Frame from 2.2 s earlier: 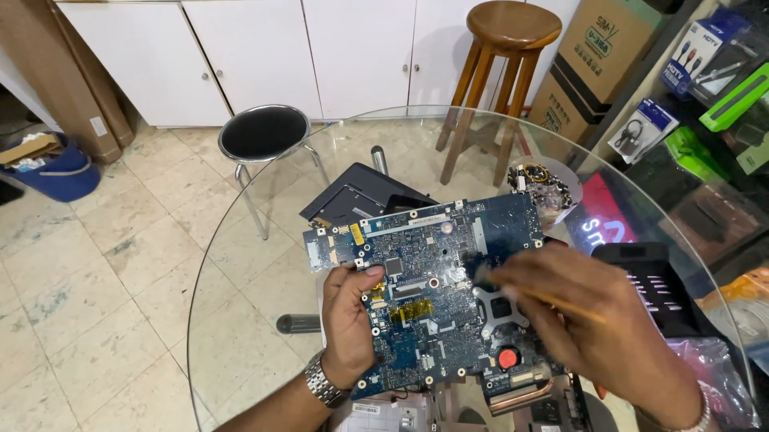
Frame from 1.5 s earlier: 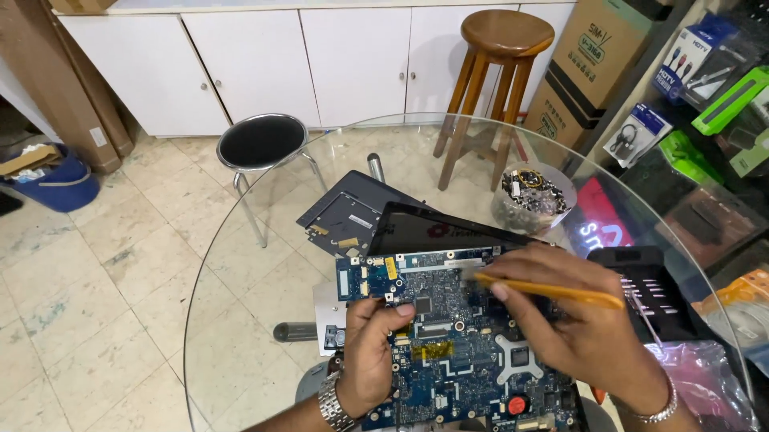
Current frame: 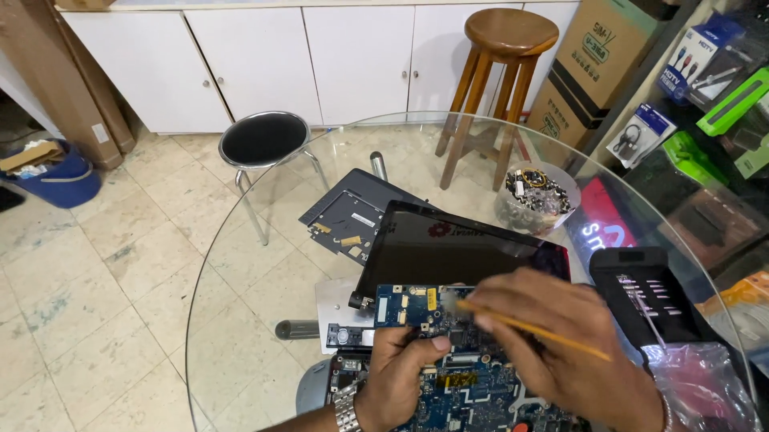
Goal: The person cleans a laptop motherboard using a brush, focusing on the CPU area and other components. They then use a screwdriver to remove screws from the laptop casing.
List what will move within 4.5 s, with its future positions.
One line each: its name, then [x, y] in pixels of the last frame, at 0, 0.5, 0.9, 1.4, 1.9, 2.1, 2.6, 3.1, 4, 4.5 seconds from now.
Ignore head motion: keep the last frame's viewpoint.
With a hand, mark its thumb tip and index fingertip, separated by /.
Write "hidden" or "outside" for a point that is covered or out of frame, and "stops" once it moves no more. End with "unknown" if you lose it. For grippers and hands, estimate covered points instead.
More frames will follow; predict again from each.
blue laptop motherboard: [471, 366] [457, 336] [444, 312] [418, 286] [436, 294] [435, 290] [395, 287] [403, 289] [392, 272] [386, 263]
small yellow-handled brush: [526, 326] [532, 313] [564, 268] [555, 239] [565, 228] [563, 226] [483, 310] [532, 260] [533, 250] [520, 259]
left hand: [441, 342]/[425, 357] [413, 327]/[413, 326] [389, 308]/[390, 291] [345, 294]/[345, 279] [370, 336]/[408, 326] [387, 330]/[394, 343] [366, 342]/[364, 339] [367, 343]/[367, 349] [358, 318]/[359, 332] [355, 314]/[353, 321]
right hand: [478, 319]/[463, 304] [486, 310]/[469, 296] [516, 265]/[513, 264] [532, 257]/[516, 251] [536, 244]/[522, 238] [529, 244]/[516, 237] [454, 306]/[446, 292] [494, 251]/[488, 247] [501, 240]/[499, 237] [486, 251]/[481, 247]

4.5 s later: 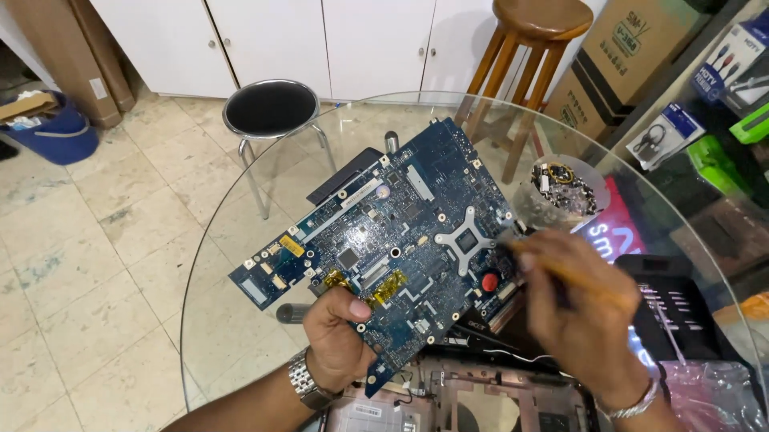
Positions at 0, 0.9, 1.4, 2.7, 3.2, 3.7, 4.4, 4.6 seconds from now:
blue laptop motherboard: [401, 256] [383, 242] [385, 245] [436, 310] [454, 338] [454, 353] [457, 344] [452, 340]
small yellow-handled brush: [562, 269] [506, 334] [525, 300] [527, 337] [622, 255] [515, 371] [621, 273] [632, 268]
left hand: [363, 307]/[361, 315] [335, 296]/[338, 302] [339, 296]/[343, 304] [410, 376]/[374, 375] [414, 389]/[406, 410] outside outside/[424, 425] [418, 395]/[400, 400]
right hand: [522, 256]/[517, 251] [472, 317]/[464, 299] [486, 289]/[473, 282] [477, 325]/[472, 311] [567, 236]/[569, 227] [471, 328]/[462, 319] [566, 245]/[567, 234] [576, 234]/[579, 226]

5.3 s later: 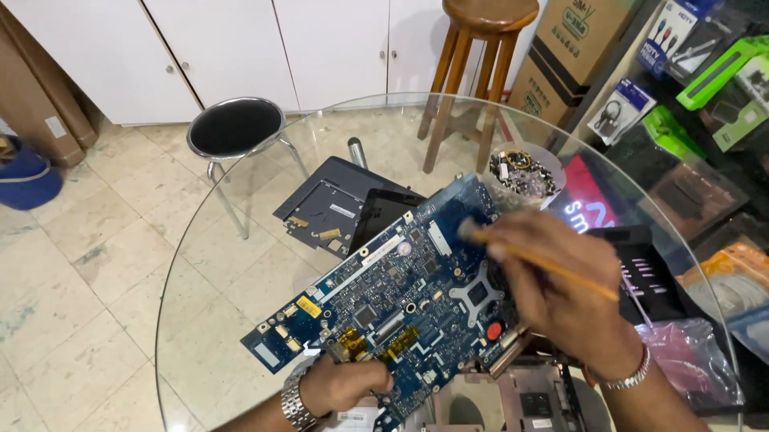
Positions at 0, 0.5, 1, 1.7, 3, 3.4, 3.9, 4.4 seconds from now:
blue laptop motherboard: [412, 310] [415, 315] [406, 303] [399, 295] [385, 285] [377, 275] [372, 267] [358, 255]
small yellow-handled brush: [538, 260] [552, 257] [524, 274] [533, 257] [531, 266] [529, 259] [500, 296] [524, 284]
left hand: [366, 389]/[380, 392] [390, 393]/[377, 398] [382, 378]/[377, 379] [363, 375]/[372, 370] [358, 356]/[357, 364] [357, 354]/[356, 350] [353, 326]/[353, 337] [322, 307]/[332, 314]
right hand: [496, 244]/[488, 241] [509, 239]/[503, 228] [479, 269]/[475, 252] [491, 252]/[487, 235] [495, 285]/[480, 278] [490, 265]/[479, 254] [472, 303]/[449, 292] [490, 290]/[463, 276]

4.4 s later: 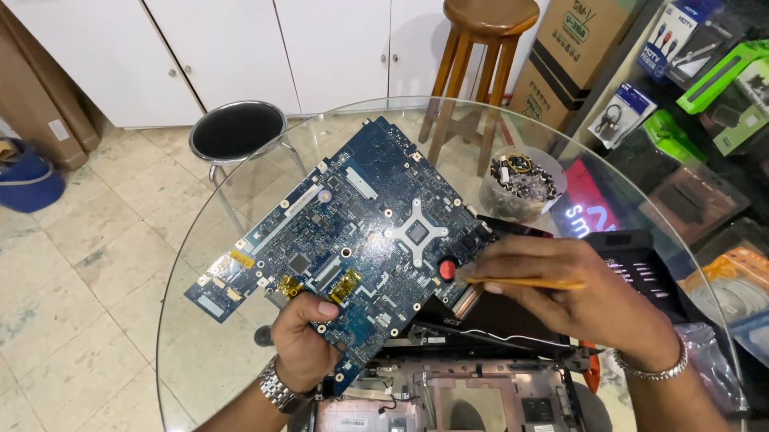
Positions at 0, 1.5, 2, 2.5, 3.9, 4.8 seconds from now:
blue laptop motherboard: [357, 256] [349, 249] [346, 246] [349, 250] [431, 193] [396, 243]
small yellow-handled brush: [521, 282] [511, 272] [517, 250] [528, 243] [555, 223] [419, 379]
left hand: [321, 308]/[331, 315] [312, 297]/[321, 302] [310, 296]/[316, 303] [311, 295]/[312, 300] [454, 323]/[393, 312] [410, 371]/[447, 333]
right hand: [488, 288]/[461, 275] [484, 277]/[460, 272] [488, 257]/[477, 245] [495, 250]/[480, 251] [522, 242]/[503, 225] [448, 367]/[430, 333]

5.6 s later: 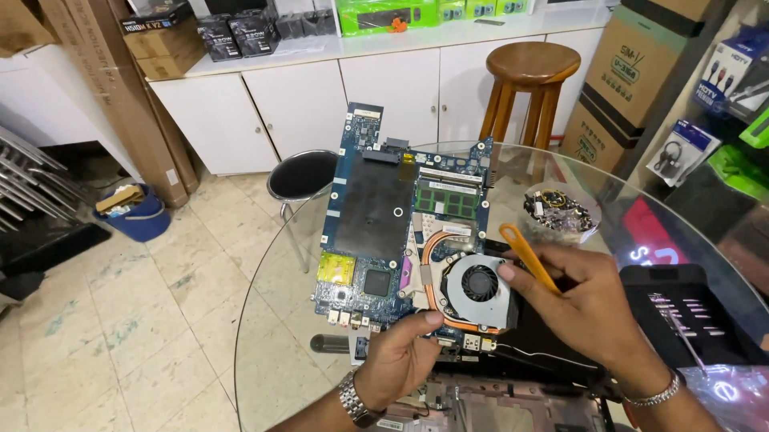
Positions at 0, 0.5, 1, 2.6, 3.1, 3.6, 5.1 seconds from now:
blue laptop motherboard: [411, 240] [413, 236] [392, 296] outside outside outside outside
small yellow-handled brush: [532, 262] [552, 257] outside outside outside outside [457, 337]
laptop bottom casing: [493, 408] [493, 408] [493, 408] outside outside [600, 326] [431, 271]
left hand: [438, 315]/[465, 307] [436, 323]/[408, 350] [370, 413]/[378, 391] outside unknown
right hand: [503, 271]/[504, 261] [518, 269]/[515, 258] outside outside outside outside [459, 339]/[461, 317]

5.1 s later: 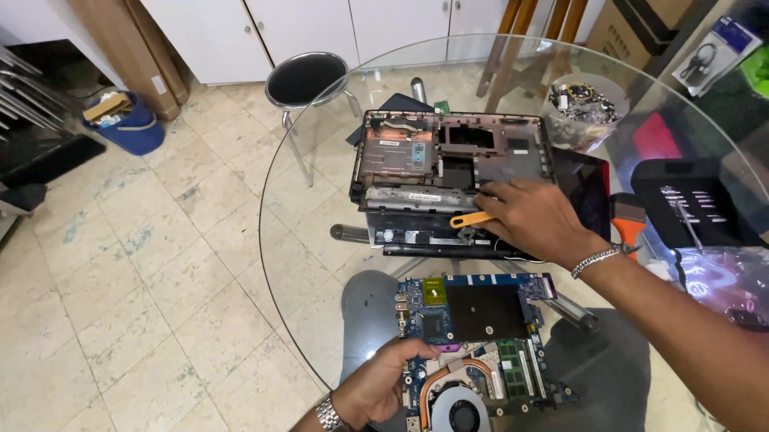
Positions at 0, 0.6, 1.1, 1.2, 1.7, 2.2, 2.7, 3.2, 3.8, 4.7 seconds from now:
blue laptop motherboard: [469, 346] [465, 333] [482, 334] [484, 333] [488, 336] [492, 340] [498, 341] stops
small yellow-handled brush: [475, 218] [565, 308] [589, 345] [590, 340] [597, 332] [603, 331] [608, 331] [608, 330] [617, 325] [619, 323]
left hand: [438, 347]/[445, 352] [424, 325]/[427, 310] [442, 317]/[418, 326] [443, 315]/[417, 327] [448, 308]/[420, 300] [454, 314]/[423, 307] [445, 309]/[424, 317] [462, 291]/[431, 296] [470, 289]/[474, 273] [433, 280]/[454, 273]
right hand: [476, 220]/[479, 200] [559, 319]/[559, 290] [598, 363]/[599, 328] [597, 361]/[600, 324] [611, 359]/[615, 333] [619, 355]/[621, 334] [623, 352]/[630, 333] [626, 352]/[629, 329] [642, 357]/[633, 330] [640, 346]/[638, 327]

